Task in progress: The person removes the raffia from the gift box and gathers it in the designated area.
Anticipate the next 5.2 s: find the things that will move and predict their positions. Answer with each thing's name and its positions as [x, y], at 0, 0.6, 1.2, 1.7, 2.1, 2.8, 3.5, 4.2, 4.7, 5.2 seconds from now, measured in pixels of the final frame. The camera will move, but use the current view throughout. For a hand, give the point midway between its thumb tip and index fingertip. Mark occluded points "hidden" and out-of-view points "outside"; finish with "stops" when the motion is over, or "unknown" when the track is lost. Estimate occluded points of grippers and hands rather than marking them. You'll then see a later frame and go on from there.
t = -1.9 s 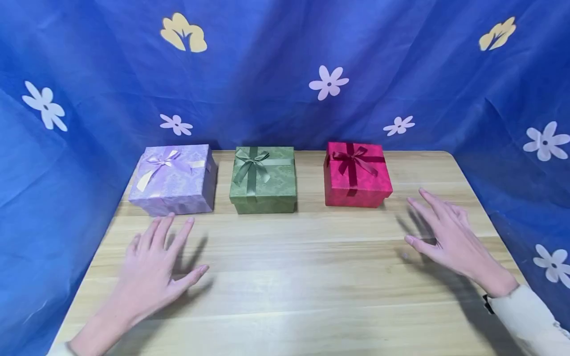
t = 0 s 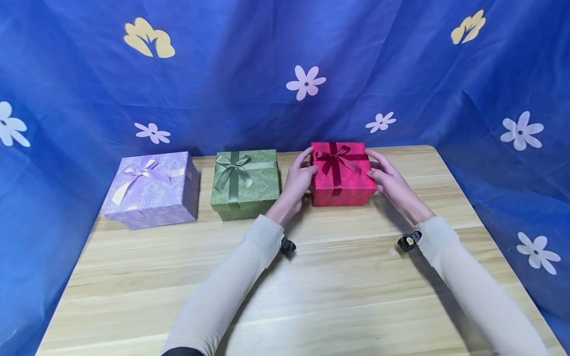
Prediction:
red gift box lid with ribbon: [343, 167] [343, 165] [346, 160] [351, 162] [353, 171] [362, 186] [365, 220] [349, 231] [346, 232] [346, 235]
left hand: [300, 156] [301, 154] [299, 149] [308, 163] [309, 177] [310, 190] [312, 206] [307, 233] [305, 234] [305, 228]
right hand: [354, 160] [354, 157] [362, 154] [365, 166] [368, 174] [375, 192] [383, 211] [365, 233] [360, 235] [359, 227]

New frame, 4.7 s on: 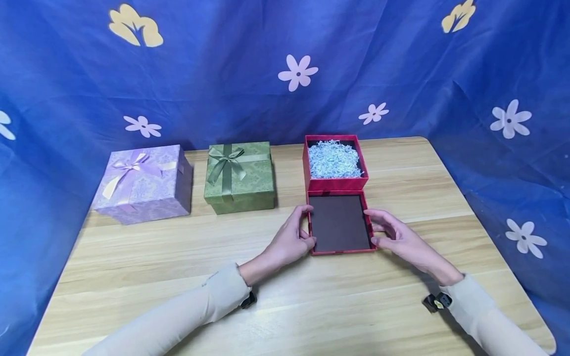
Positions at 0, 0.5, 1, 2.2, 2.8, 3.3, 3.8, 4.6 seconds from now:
bunch of light blue raffia: [334, 160] [334, 160] [334, 160] [325, 159] [321, 159] [321, 159] [323, 160] [340, 150]
left hand: [299, 225] [299, 220] [299, 187] [305, 161] [307, 159] [306, 159] [304, 162] [303, 164]
right hand: [354, 225] [352, 217] [358, 168] [310, 156] [301, 158] [300, 159] [303, 158] [330, 134]

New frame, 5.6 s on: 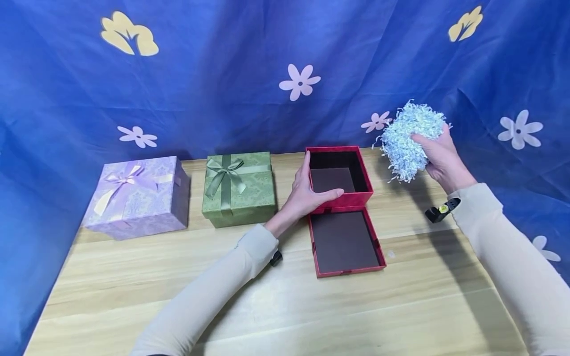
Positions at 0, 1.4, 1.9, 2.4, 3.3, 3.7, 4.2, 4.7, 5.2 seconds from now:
bunch of light blue raffia: [411, 139] [397, 152] stops
left hand: [310, 169] [310, 169] [310, 169] [309, 165] [274, 147] [237, 149] [199, 155] [184, 165] [188, 171]
right hand: [404, 126] [401, 140] [402, 146] [412, 148] [378, 152] [349, 154] [310, 158] [272, 166] [254, 169]

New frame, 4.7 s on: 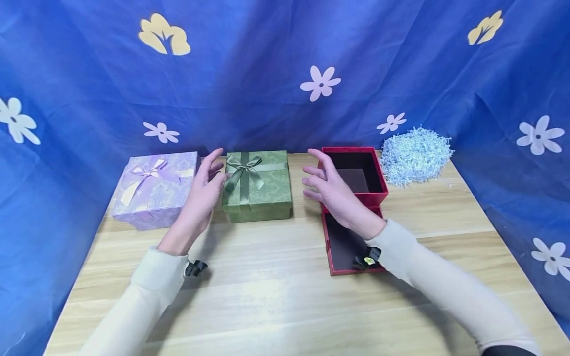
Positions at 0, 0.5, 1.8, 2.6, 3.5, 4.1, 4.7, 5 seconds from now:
green gift box lid with ribbon: [257, 179] [257, 179] [256, 173] [254, 179] [255, 199] [261, 239] [260, 253] [261, 254]
left hand: [206, 160] [209, 166] [208, 160] [205, 179] [200, 209] [204, 232] [209, 257] [213, 260]
right hand: [291, 163] [272, 167] [271, 162] [273, 178] [282, 202] [286, 221] [276, 254] [275, 256]

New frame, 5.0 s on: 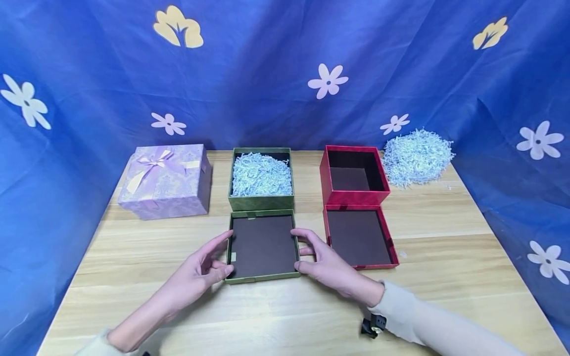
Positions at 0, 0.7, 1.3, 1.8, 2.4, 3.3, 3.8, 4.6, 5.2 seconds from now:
bunch of light blue raffia: [261, 176] [261, 176] [261, 176] [261, 176] [248, 172] [245, 171] [245, 173] [248, 168] [274, 150]
left hand: [216, 250] [214, 244] [214, 212] [218, 189] [226, 180] [227, 177] [226, 178] [224, 179] [229, 172]
right hand: [276, 249] [276, 234] [277, 161] [246, 156] [238, 168] [222, 173] [226, 173] [233, 159] [264, 133]

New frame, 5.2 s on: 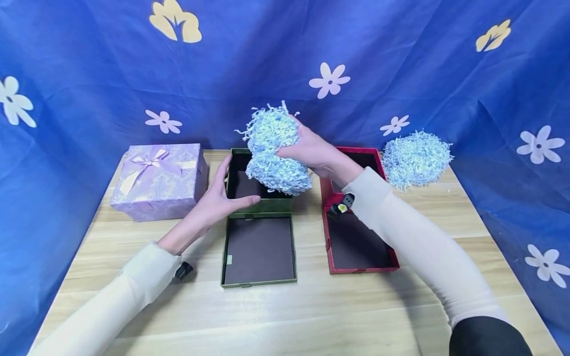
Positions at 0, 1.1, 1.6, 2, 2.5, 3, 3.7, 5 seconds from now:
bunch of light blue raffia: [276, 151] [391, 156] [406, 170] [416, 180] [427, 190] [430, 191] [437, 194] [437, 194]
right hand: [264, 133] [384, 143] unknown

